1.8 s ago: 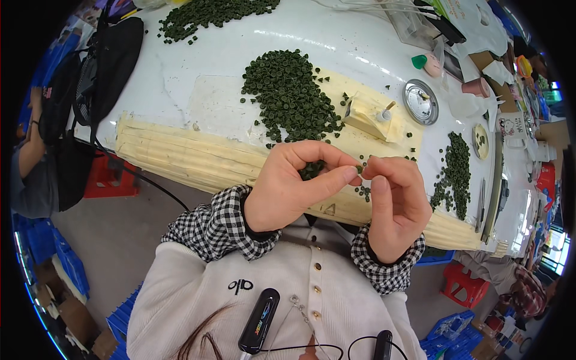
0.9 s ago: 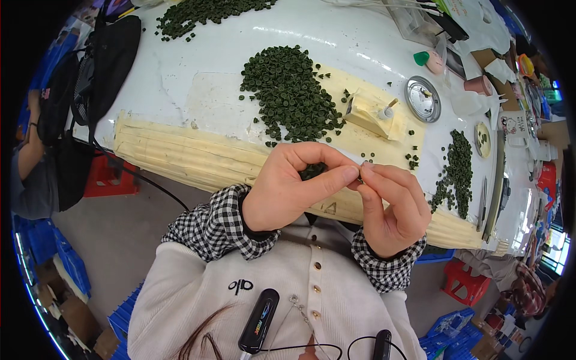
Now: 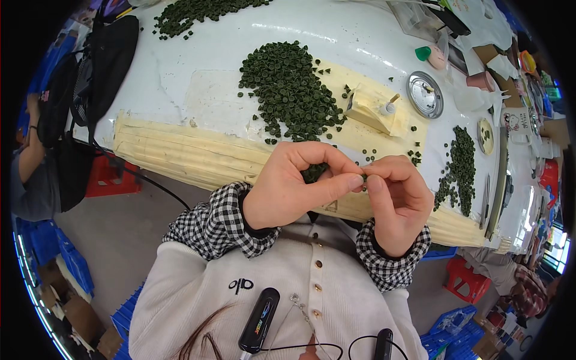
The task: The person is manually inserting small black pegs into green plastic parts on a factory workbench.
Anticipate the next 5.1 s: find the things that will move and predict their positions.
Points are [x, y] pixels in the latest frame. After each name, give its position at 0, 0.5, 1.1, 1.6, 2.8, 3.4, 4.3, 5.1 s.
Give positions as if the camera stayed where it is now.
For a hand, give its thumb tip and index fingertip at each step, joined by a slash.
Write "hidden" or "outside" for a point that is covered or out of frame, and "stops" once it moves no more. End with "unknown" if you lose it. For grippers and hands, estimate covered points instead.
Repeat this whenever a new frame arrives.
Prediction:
handful of green plastic parts: [313, 173] [313, 171] [306, 154] [276, 149] [320, 179] hidden hidden [315, 172]
small green plastic part: [364, 177] [363, 176] [353, 150] hidden hidden hidden hidden hidden
small green plastic part: hidden hidden hidden hidden [348, 158] [356, 166] [356, 163] [364, 175]
left hand: [349, 183]/[353, 178] [350, 181]/[353, 176] [338, 152]/[343, 157] [286, 117]/[308, 103] [340, 152]/[364, 151] [344, 158]/[361, 161] [345, 149]/[363, 167] [351, 181]/[357, 174]
right hand: [369, 181]/[369, 173] [369, 180]/[368, 169] [402, 169]/[402, 154] [388, 170]/[393, 168] [389, 176]/[394, 163] [379, 184]/[385, 171] [361, 181]/[363, 170] [366, 185]/[373, 175]

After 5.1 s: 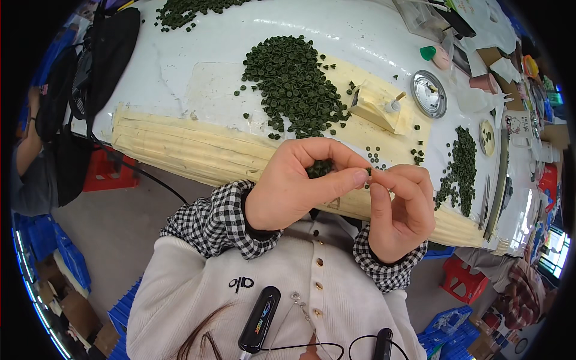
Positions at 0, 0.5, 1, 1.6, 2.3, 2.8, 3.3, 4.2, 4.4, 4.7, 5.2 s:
handful of green plastic parts: [319, 168] [318, 170] [321, 168] [286, 147] [297, 163] [301, 175] [308, 171] [321, 164] [320, 166] [322, 173] [320, 169]
small green plastic part: hidden hidden hidden hidden hidden hidden hidden [365, 174] [364, 177] [364, 191] [365, 183]
left hand: [356, 178]/[362, 171] [357, 183]/[360, 175] [356, 171]/[361, 168] [295, 109]/[318, 102] [316, 123]/[341, 121] [329, 130]/[352, 136] [333, 142]/[356, 149] [351, 165]/[363, 168] [352, 170]/[360, 173] [358, 186]/[364, 188] [353, 172]/[362, 175]
right hand: [370, 183]/[378, 173] [373, 184]/[376, 173] [376, 178]/[378, 166] [384, 171]/[392, 168] [388, 174]/[395, 171] [385, 173]/[392, 170] [395, 176]/[399, 168] [371, 179]/[377, 169] [369, 180]/[375, 170] [369, 193]/[377, 180] [361, 185]/[372, 177]

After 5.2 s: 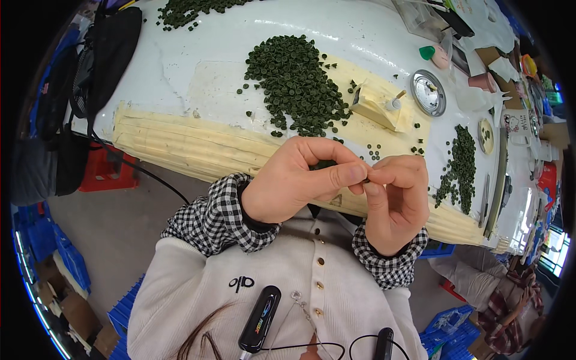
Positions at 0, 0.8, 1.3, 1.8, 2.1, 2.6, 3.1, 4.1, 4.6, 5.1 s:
handful of green plastic parts: [322, 166] [318, 168] [318, 168] [318, 170] [319, 171] [294, 142] [287, 141] [292, 168] [305, 164] [318, 160]
small green plastic part: hidden hidden hidden hidden hidden hidden hidden hidden [350, 148] [363, 165]
left hand: [355, 169]/[364, 172] [354, 179]/[359, 173] [354, 179]/[358, 175] [354, 180]/[358, 174] [352, 182]/[357, 176] [305, 111]/[327, 118] [289, 104]/[317, 107] [319, 126]/[344, 127] [336, 148]/[359, 136] [350, 165]/[362, 156]
right hand: [362, 181]/[373, 174] [372, 176]/[377, 167] [373, 178]/[374, 167] [373, 179]/[376, 169] [372, 180]/[372, 170] [410, 166]/[414, 161] [389, 164]/[395, 166] [390, 179]/[395, 177] [394, 180]/[396, 170] [381, 179]/[386, 167]

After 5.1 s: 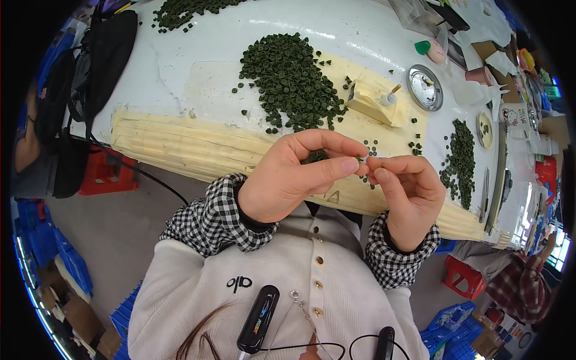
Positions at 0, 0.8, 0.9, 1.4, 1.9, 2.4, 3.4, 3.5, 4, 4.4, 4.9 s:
handful of green plastic parts: [314, 157] [310, 157] [314, 164] stops
small green plastic part: [359, 161] [359, 160] [363, 175] [364, 169] [363, 165] [364, 173] [364, 170] [365, 172] [363, 171] stops
left hand: [346, 161]/[359, 152] [347, 162]/[351, 157] [351, 171]/[356, 168] [350, 173]/[360, 168] [350, 170]/[355, 165] [351, 180]/[354, 173] [348, 178]/[353, 171] [348, 178]/[353, 172] [348, 180]/[353, 171] [349, 178]/[352, 171] [347, 175]/[351, 169]
right hand: [379, 175]/[383, 162] [361, 176]/[365, 163] [363, 182]/[369, 170] [370, 177]/[373, 164] [364, 172]/[372, 163] [366, 179]/[375, 169] [369, 174]/[369, 164] stops

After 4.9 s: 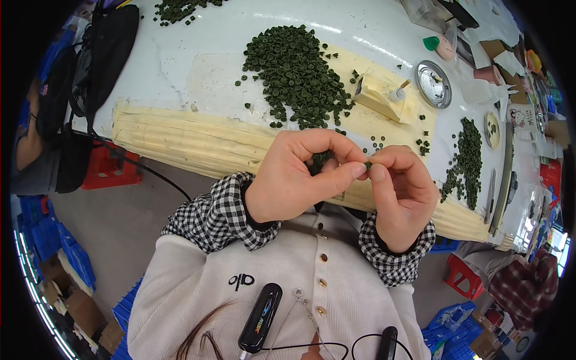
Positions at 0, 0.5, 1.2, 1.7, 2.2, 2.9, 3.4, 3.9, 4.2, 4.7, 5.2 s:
handful of green plastic parts: [318, 163] [315, 160] [288, 128] [274, 127] [290, 132] [311, 137] [316, 147] [311, 151] [307, 153] [316, 156] [316, 157]
small green plastic part: hidden hidden hidden hidden hidden hidden [358, 154] [361, 158] [361, 160] [365, 173] [366, 171]
left hand: [353, 172]/[358, 166] [354, 172]/[356, 163] [295, 97]/[315, 105] [277, 97]/[302, 92] [306, 113]/[337, 112] [338, 136]/[358, 126] [345, 155]/[357, 144] [354, 166]/[359, 151] [353, 169]/[358, 154] [350, 168]/[361, 162] [354, 167]/[362, 165]
right hand: [373, 172]/[374, 161] [371, 172]/[377, 159] [397, 165]/[401, 158] [384, 188]/[395, 183] [400, 172]/[407, 173] [389, 165]/[396, 151] [380, 172]/[384, 161] [372, 164]/[381, 156] [370, 166]/[377, 157] [371, 177]/[373, 164] [365, 175]/[377, 163]

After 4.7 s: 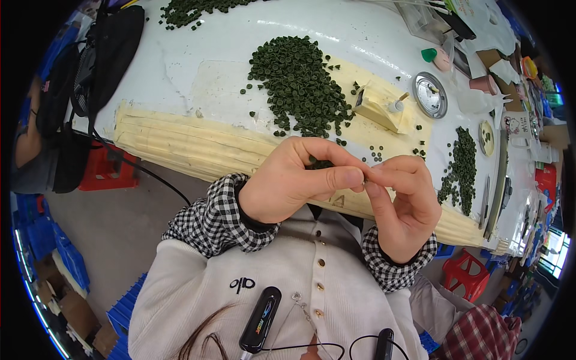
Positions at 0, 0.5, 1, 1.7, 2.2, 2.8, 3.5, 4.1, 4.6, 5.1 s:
handful of green plastic parts: [319, 165] [319, 165] [317, 163] [315, 167] [312, 166] [314, 170] [313, 167] [288, 148] [264, 143] [274, 145]
small green plastic part: [364, 181] [365, 179] [368, 173] [365, 170] [363, 168] [365, 176] [362, 171] hidden hidden hidden
left hand: [351, 176]/[361, 171] [355, 175]/[361, 173] [352, 171]/[359, 169] [353, 171]/[354, 174] [349, 169]/[351, 169] [349, 178]/[354, 175] [349, 173]/[353, 172] [296, 112]/[317, 105] [266, 103]/[286, 96] [276, 109]/[301, 112]
right hand: [370, 185]/[372, 172] [365, 183]/[376, 171] [367, 179]/[378, 171] [366, 179]/[371, 168] [363, 172]/[374, 163] [370, 176]/[370, 166] [365, 178]/[367, 165] [384, 166]/[389, 164] [371, 174]/[375, 172] [381, 175]/[377, 153]

